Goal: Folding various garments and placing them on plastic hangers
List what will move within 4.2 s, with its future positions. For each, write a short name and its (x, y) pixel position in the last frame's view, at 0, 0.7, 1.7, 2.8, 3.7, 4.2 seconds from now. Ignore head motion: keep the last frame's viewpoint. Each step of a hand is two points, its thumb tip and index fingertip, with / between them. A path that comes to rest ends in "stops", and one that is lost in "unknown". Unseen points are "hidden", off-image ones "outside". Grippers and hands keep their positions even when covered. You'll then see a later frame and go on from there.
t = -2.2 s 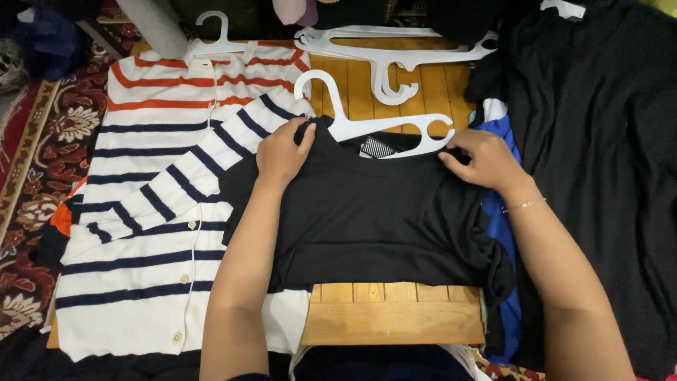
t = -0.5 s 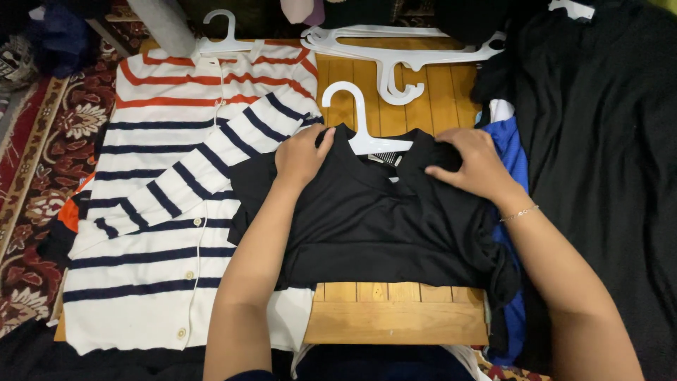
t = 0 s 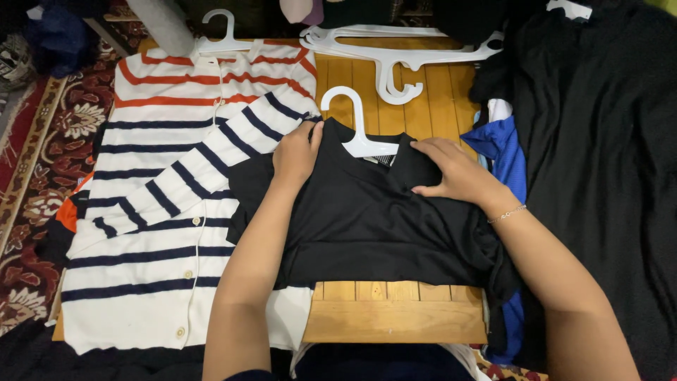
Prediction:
black T-shirt: (376, 220) (357, 213) (251, 128) (241, 128) (239, 127) (244, 133)
white plastic hanger: (362, 146) (364, 127) (195, 34) (195, 35) (192, 56) (192, 56)
left hand: (323, 126)/(316, 130) (249, 131)/(248, 146) (126, 144)/(188, 128) (183, 145)/(214, 142) (256, 199)/(231, 167) (141, 143)/(159, 139)
right hand: (413, 191)/(413, 147) (422, 173)/(434, 139) (282, 68)/(285, 43) (256, 59)/(261, 30) (309, 198)/(324, 158) (358, 104)/(354, 108)

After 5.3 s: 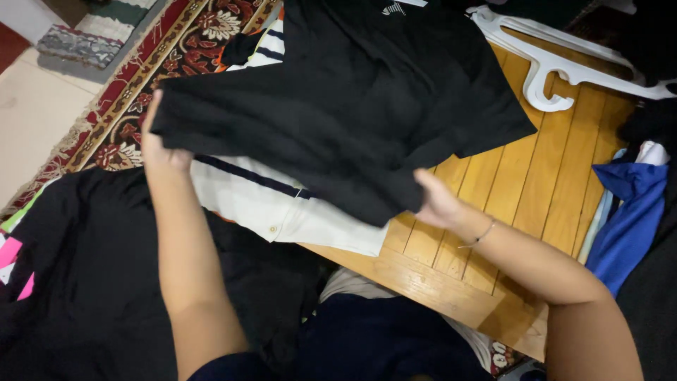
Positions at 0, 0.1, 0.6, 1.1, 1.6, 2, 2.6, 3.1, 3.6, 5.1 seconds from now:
black T-shirt: (354, 111) (343, 121) (341, 130) (344, 137) (348, 132) (351, 133) (353, 130) (357, 125) (353, 123) (335, 136)
white plastic hanger: (413, 2) (413, 2) (413, 2) (413, 2) (413, 2) (413, 2) (413, 2) outside outside outside
left hand: (176, 92)/(182, 92) (162, 110)/(166, 108) (160, 149)/(150, 133) (171, 143)/(163, 131) (284, 57)/(282, 63) (242, 7)/(244, 5) (283, 47)/(262, 28) (261, 40)/(261, 60) (242, 46)/(246, 57) (203, 133)/(197, 153)
right hand: (409, 170)/(395, 174) (411, 161)/(372, 176) (402, 234)/(389, 219) (442, 191)/(445, 202) (398, 159)/(394, 135) (397, 161)/(392, 132) (424, 56)/(422, 52) (418, 26)/outside (422, 27)/(441, 1) (404, 44)/(411, 15)

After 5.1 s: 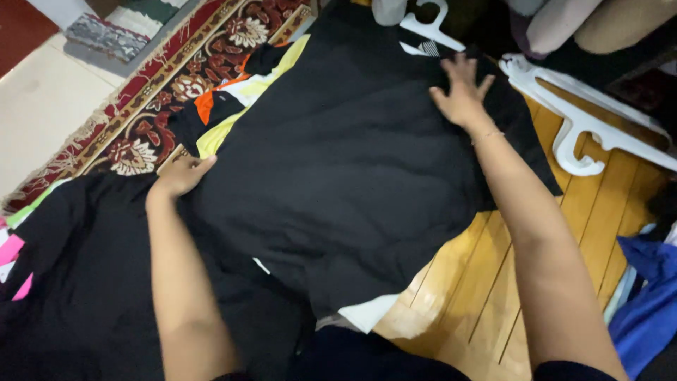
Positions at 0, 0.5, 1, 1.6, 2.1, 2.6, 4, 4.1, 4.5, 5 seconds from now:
black T-shirt: (349, 169) (345, 165) (336, 192) (370, 193) (359, 168) (352, 161) (343, 137) stops
left hand: (217, 157)/(208, 173) (195, 180)/(194, 182) (135, 181)/(127, 179) (372, 160)/(380, 146) (460, 154)/(459, 128) (474, 152)/(482, 126) (448, 124)/(466, 101) (486, 156)/(505, 138) (592, 236)/(623, 232) outside
right hand: (432, 90)/(443, 62) (378, 288)/(361, 257) (434, 335)/(430, 358) (421, 211)/(425, 179) (535, 162)/(553, 158) (560, 166)/(561, 178) (485, 185)/(479, 178) (518, 189)/(512, 181) outside outside

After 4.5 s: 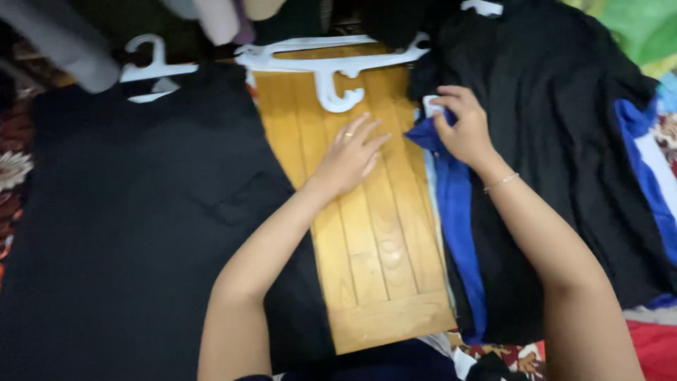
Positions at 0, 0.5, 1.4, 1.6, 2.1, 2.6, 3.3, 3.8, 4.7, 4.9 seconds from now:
black T-shirt: (550, 159) (550, 159) (550, 159) (551, 159) (542, 168) (546, 171) (528, 197) (532, 220) (532, 235) (512, 238)
left hand: (376, 155)/(388, 138) (492, 139)/(489, 110) (475, 45)/(471, 12) (466, 43)/(462, 15) (502, 61)/(504, 57) (502, 80)/(504, 68) (505, 94)/(492, 71) (454, 113)/(463, 111) (383, 124)/(379, 115) (363, 123)/(354, 121)
right hand: (437, 111)/(432, 102) (506, 120)/(513, 103) (499, 63)/(515, 45) (509, 55)/(524, 39) (535, 68)/(552, 35) (535, 74)/(539, 44) (566, 99)/(564, 88) (578, 133)/(576, 126) (489, 159)/(493, 137) (452, 168)/(464, 145)

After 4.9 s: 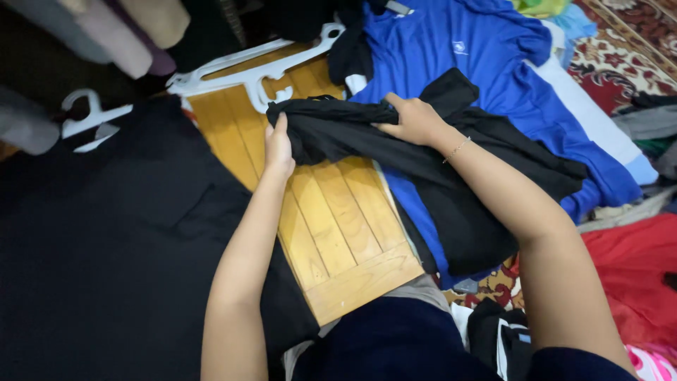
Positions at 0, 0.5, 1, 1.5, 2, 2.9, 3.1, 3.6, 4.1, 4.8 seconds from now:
black T-shirt: (444, 175) (362, 200) (338, 197) (311, 176) (329, 176) (329, 162) (300, 147) (289, 155) (286, 147) (271, 105)
left hand: (286, 109)/(283, 112) (201, 148)/(210, 152) (194, 196)/(191, 167) (138, 164)/(116, 143) (176, 166)/(177, 196) (173, 162)/(184, 176) (107, 170)/(114, 184) (169, 182)/(168, 196) (126, 169)/(144, 171) (107, 118)/(113, 94)
right hand: (379, 128)/(384, 105) (313, 165)/(316, 151) (321, 111)/(325, 106) (325, 68)/(324, 59) (352, 120)/(353, 115) (347, 84)/(359, 86) (376, 26)/(370, 32) (342, 95)/(367, 83) (366, 49)/(381, 61) (381, 26)/(376, 14)

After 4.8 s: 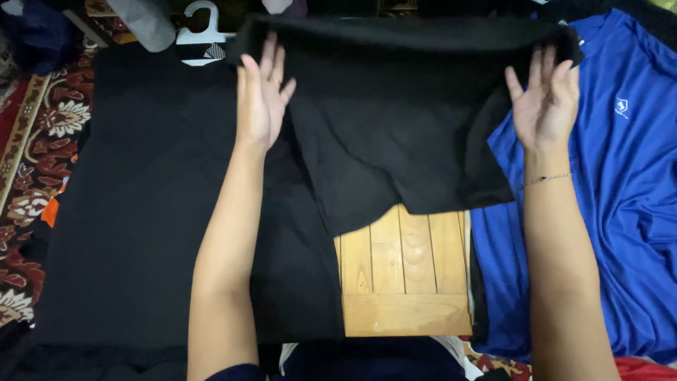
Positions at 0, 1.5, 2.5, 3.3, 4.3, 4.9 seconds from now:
black T-shirt: (402, 106) (378, 196) (379, 196) (385, 197) (389, 195) (386, 200)
white plastic hanger: (370, 16) (370, 16) (370, 16) (364, 12) (424, 59) (418, 75)
left hand: (243, 60)/(253, 33) (306, 106)/(311, 107) (333, 100)/(331, 84) (369, 107)/(372, 105) (350, 99)/(346, 80) (328, 122)/(325, 110)
right hand: (567, 64)/(566, 48) (419, 133)/(415, 128) (422, 106)/(424, 89) (404, 80)/(396, 75) (453, 74)/(479, 19) (434, 145)/(441, 91)

